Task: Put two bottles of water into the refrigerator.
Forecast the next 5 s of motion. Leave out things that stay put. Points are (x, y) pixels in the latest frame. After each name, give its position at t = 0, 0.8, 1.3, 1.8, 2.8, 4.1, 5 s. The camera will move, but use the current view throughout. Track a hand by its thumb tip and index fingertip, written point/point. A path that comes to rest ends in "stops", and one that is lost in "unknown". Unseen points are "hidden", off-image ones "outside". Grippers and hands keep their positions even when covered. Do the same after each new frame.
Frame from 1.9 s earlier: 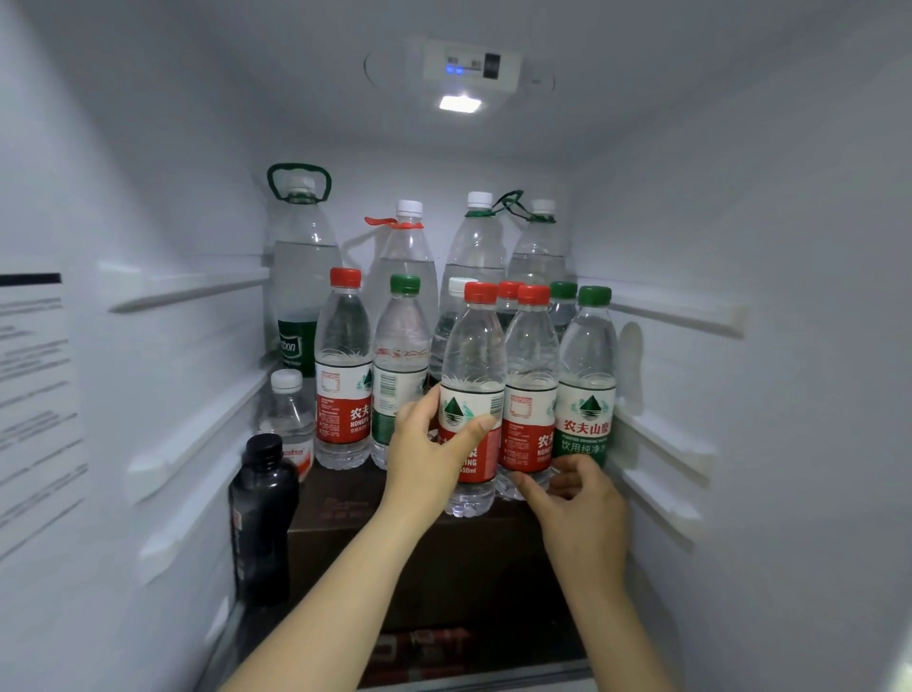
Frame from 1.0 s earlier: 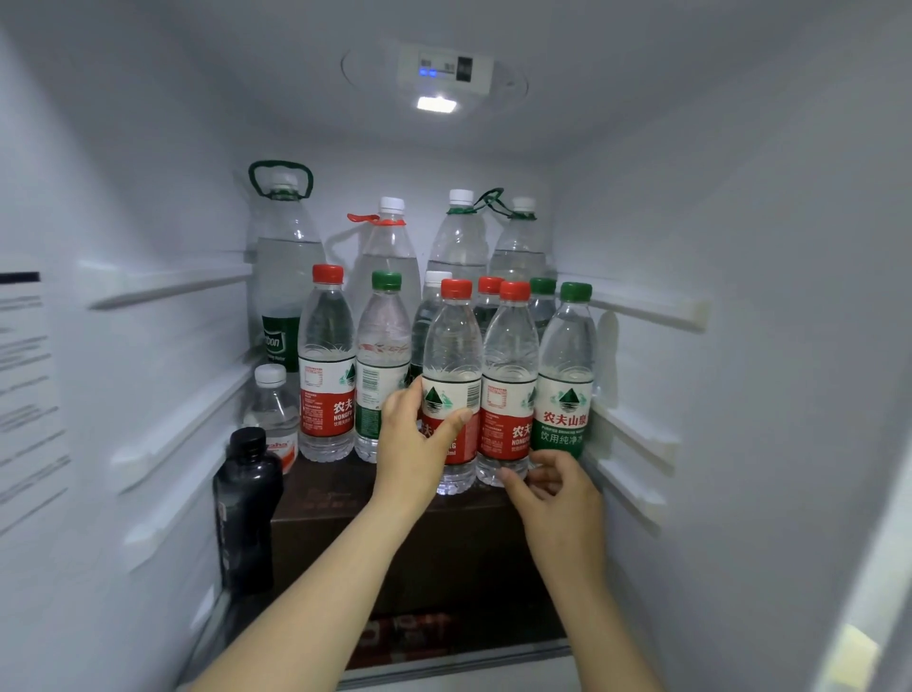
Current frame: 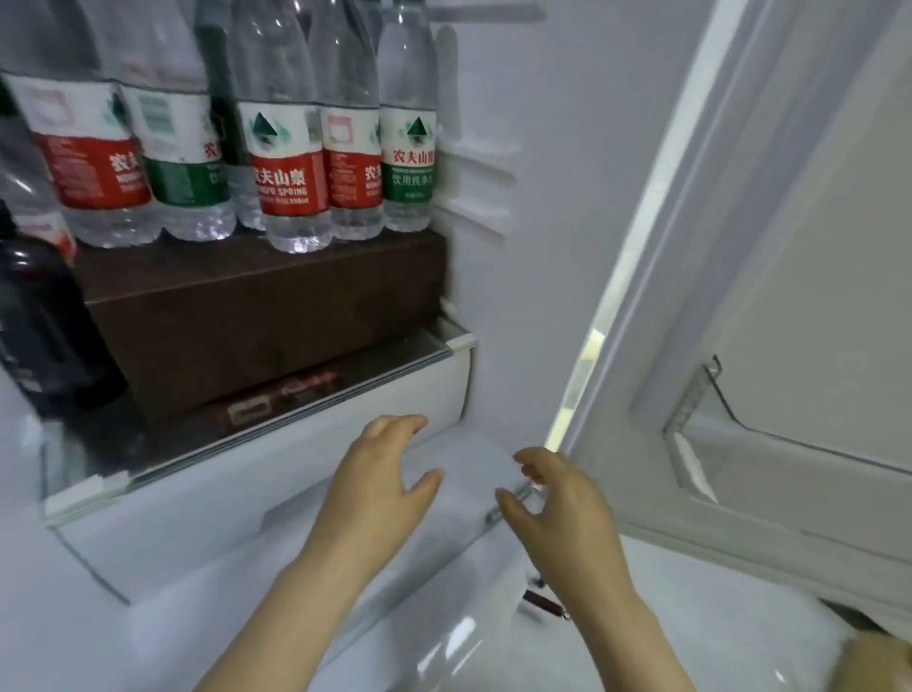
left hand: (436, 465)/(429, 411) outside/(787, 662) outside outside unknown
right hand: (499, 486)/(510, 447) outside outside unknown

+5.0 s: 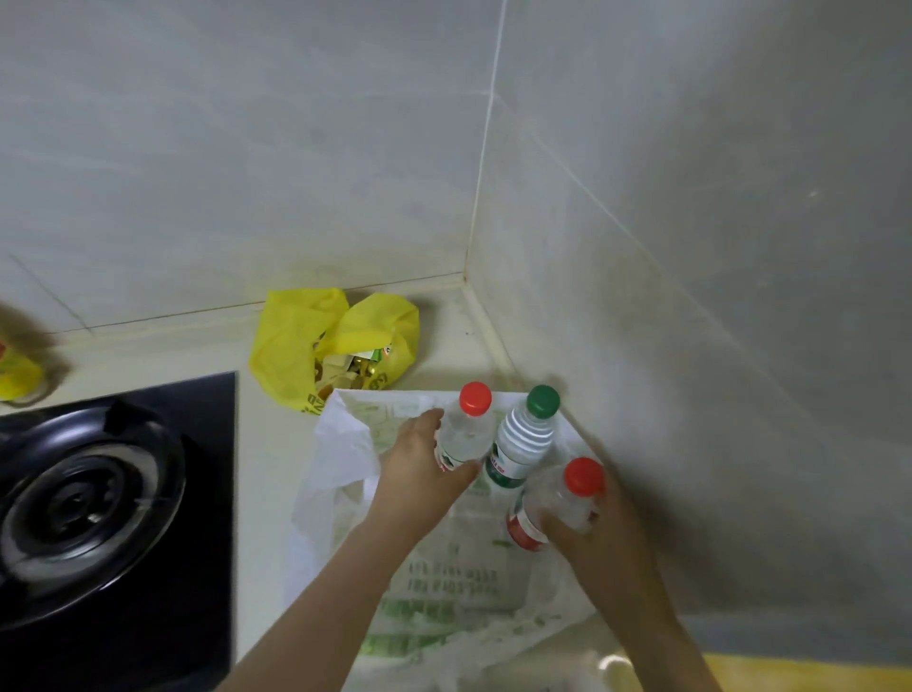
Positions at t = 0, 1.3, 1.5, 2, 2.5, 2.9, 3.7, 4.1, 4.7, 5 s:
red-capped water bottle: (462, 434) (448, 490) (435, 484) (343, 441) (127, 544) outside hidden hidden hidden hidden
red-capped water bottle: (551, 507) (545, 515) (528, 507) (478, 449) (351, 434) outside hidden hidden hidden hidden
left hand: (481, 462)/(445, 409) (478, 518)/(451, 464) (465, 512)/(425, 454) (383, 466)/(350, 395) (218, 494)/(121, 452) outside unknown
right hand: (537, 514)/(550, 473) (511, 543)/(547, 484) (500, 538)/(536, 478) (443, 485)/(472, 404) (324, 480)/(330, 363) outside unknown

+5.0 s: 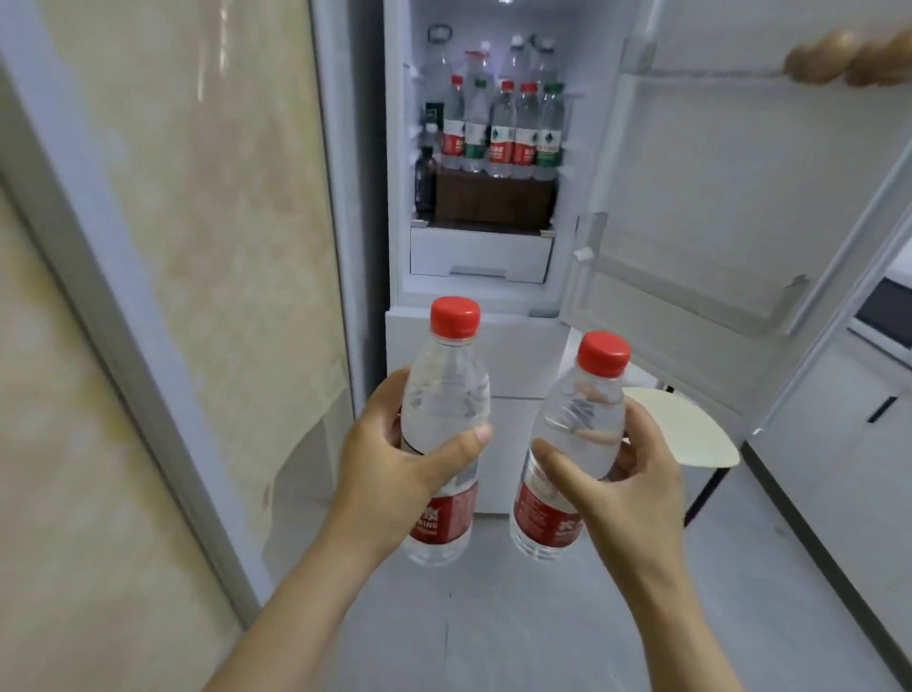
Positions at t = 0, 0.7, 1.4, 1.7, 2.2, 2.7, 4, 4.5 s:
red-capped water bottle: (443, 431) (357, 328) (437, 241) (430, 206) (426, 182) (444, 157) (447, 135) (448, 136)
red-capped water bottle: (570, 448) (469, 323) (514, 215) (496, 184) (482, 169) (497, 150) (486, 128) (479, 135)
left hand: (487, 440)/(460, 385) (354, 305)/(344, 264) (458, 207)/(443, 188) (449, 175)/(431, 156) (433, 152)/(421, 141) (457, 128)/(446, 115) (460, 115)/(444, 103) (457, 132)/(445, 111)
right hand: (533, 455)/(573, 404) (426, 311)/(445, 266) (490, 202)/(507, 168) (472, 170)/(484, 139) (460, 154)/(470, 130) (480, 134)/(492, 113) (472, 114)/(482, 102) (471, 138)/(485, 115)

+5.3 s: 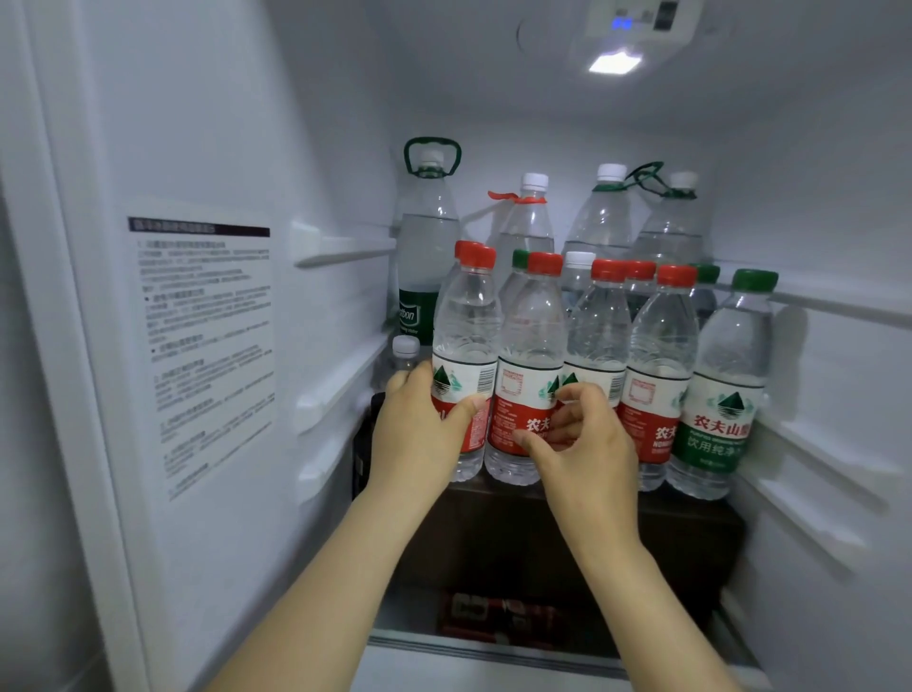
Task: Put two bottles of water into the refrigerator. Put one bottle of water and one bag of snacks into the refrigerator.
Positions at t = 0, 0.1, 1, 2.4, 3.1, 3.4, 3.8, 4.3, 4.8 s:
left hand: (476, 389)/(454, 357) (478, 387)/(454, 356) (480, 432)/(448, 381) outside outside outside unknown
right hand: (514, 432)/(549, 400) (513, 430)/(547, 401) (546, 460)/(559, 436) outside outside unknown

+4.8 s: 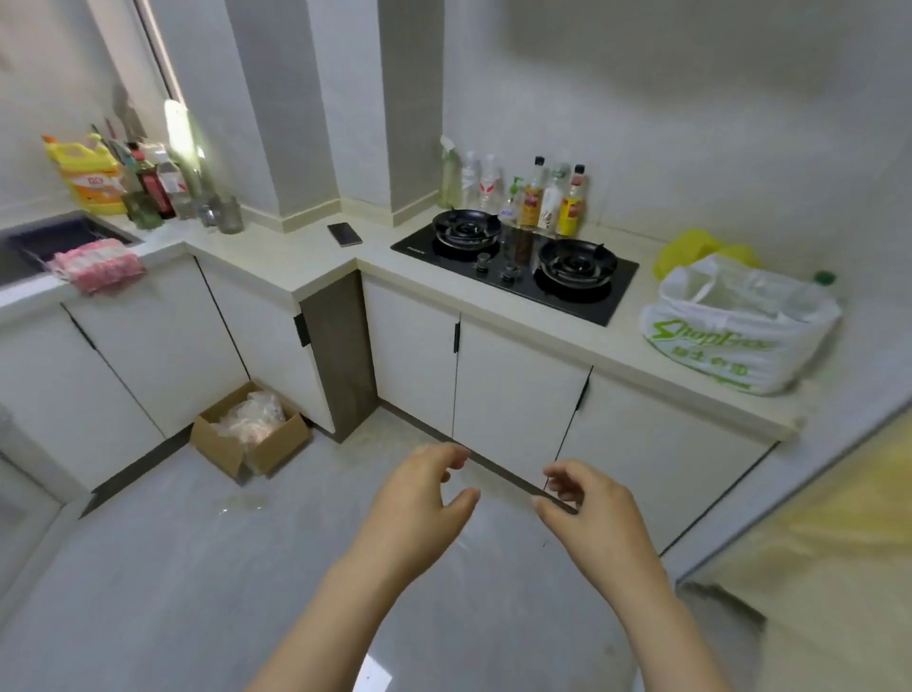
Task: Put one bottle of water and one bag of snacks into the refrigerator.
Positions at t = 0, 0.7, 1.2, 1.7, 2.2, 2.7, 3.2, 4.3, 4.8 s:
left hand: (478, 475)/(471, 437) (573, 371)/(574, 346) (653, 314)/(652, 295) (673, 257)/(674, 244) (686, 247)/(688, 236) (713, 233)/(711, 224) (705, 226)/(705, 219) (710, 245)/(715, 240) (688, 242)/(681, 236)
right hand: (537, 501)/(540, 474) (628, 402)/(637, 384) (698, 345)/(707, 330) (710, 284)/(719, 271) (723, 266)/(729, 256) (746, 248)/(749, 240) (734, 245)/(738, 241) (717, 261)/(719, 262) (745, 250)/(764, 243)

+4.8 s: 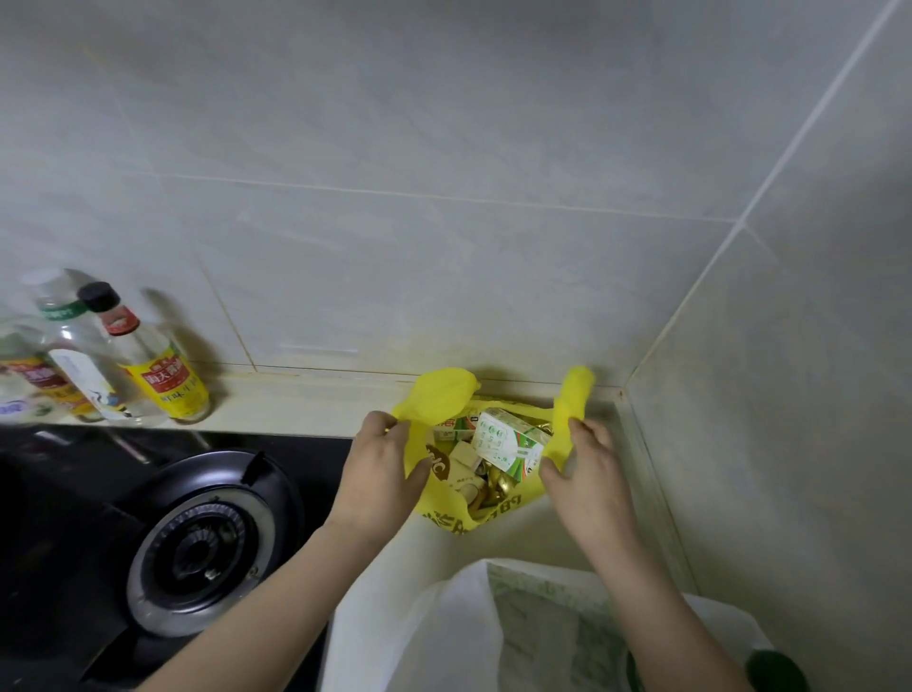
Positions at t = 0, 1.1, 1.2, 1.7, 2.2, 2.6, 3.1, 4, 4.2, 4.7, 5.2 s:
yellow bag: (487, 464) (489, 468) (487, 463) (484, 461) (475, 468) (476, 461) (479, 462) (458, 463) (459, 464) (457, 467) (466, 465)
white and brown snack packet: (459, 475) (459, 475) (459, 475) (459, 475) (459, 475) (459, 475) (459, 475) (424, 484) (420, 484) (430, 492) (468, 487)
left hand: (425, 462)/(408, 438) (459, 470)/(466, 422) (458, 484)/(460, 442) (482, 492)/(467, 458) (404, 494)/(377, 466) (439, 521)/(432, 507) (394, 493)/(391, 468) (311, 512)/(326, 458) (315, 517)/(330, 460) (318, 521)/(335, 463) (337, 528)/(350, 479)
right hand: (543, 456)/(572, 414) (527, 467)/(519, 443) (525, 470)/(521, 449) (538, 473)/(536, 444) (519, 482)/(518, 452) (504, 486)/(504, 463) (494, 494)/(495, 471) (445, 496)/(451, 480) (424, 497)/(445, 475) (433, 535)/(450, 495) (479, 540)/(488, 493)

